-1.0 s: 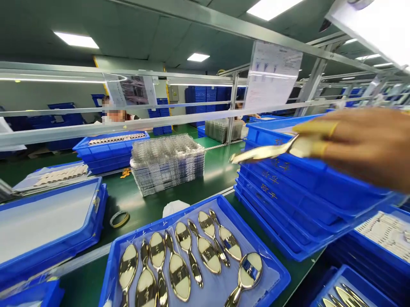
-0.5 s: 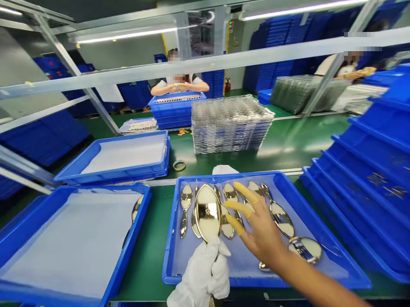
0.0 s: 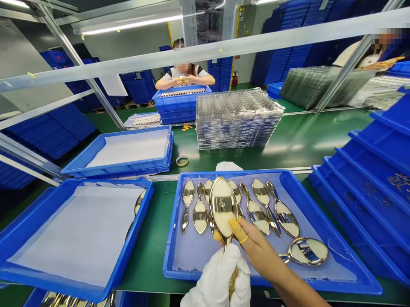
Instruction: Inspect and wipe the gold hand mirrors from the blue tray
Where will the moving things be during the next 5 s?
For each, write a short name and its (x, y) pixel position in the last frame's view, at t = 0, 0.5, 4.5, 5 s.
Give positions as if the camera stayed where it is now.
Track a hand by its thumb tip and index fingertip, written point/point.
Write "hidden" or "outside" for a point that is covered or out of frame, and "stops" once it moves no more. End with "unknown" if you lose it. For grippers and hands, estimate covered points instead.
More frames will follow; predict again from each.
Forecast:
gold hand mirror: (225, 218) (230, 206) (215, 234) (216, 217)
left hand: (225, 241)/(235, 272) (254, 272)/(257, 265) (191, 214)/(192, 200) unknown
right hand: (229, 217)/(213, 227) (229, 219)/(222, 224) unknown

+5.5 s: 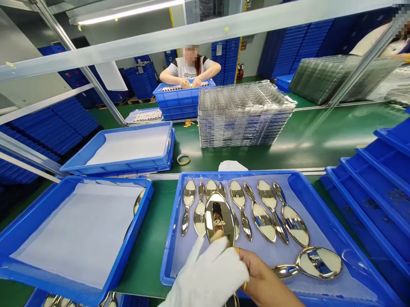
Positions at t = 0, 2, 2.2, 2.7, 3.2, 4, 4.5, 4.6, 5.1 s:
gold hand mirror: (221, 232) (219, 234) (215, 231) (220, 235) (234, 238) (239, 237) (234, 236) stops
right hand: (221, 264)/(218, 270) (217, 262)/(215, 274) (232, 267)/(213, 264) (229, 248)/(213, 235) (228, 244)/(216, 232) (229, 239)/(216, 233) (234, 231)/(219, 222) (234, 231)/(220, 218) (235, 227)/(220, 215)

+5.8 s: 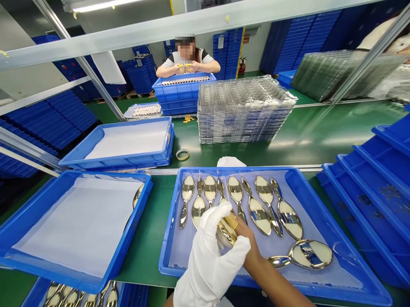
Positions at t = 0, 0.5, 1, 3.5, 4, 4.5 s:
gold hand mirror: (226, 232) (223, 229) (231, 220) hidden (260, 226) (254, 235)
gold hand mirror: (305, 255) (305, 255) (305, 255) (282, 274) (305, 248) (303, 249)
left hand: (237, 235)/(224, 205) (221, 229)/(211, 202) (223, 251)/(214, 222) unknown
right hand: (225, 226)/(215, 211) (240, 225)/(233, 208) (223, 232)/(215, 223) (295, 279)/(275, 260) (332, 243)/(332, 227) (340, 252)/(341, 238)

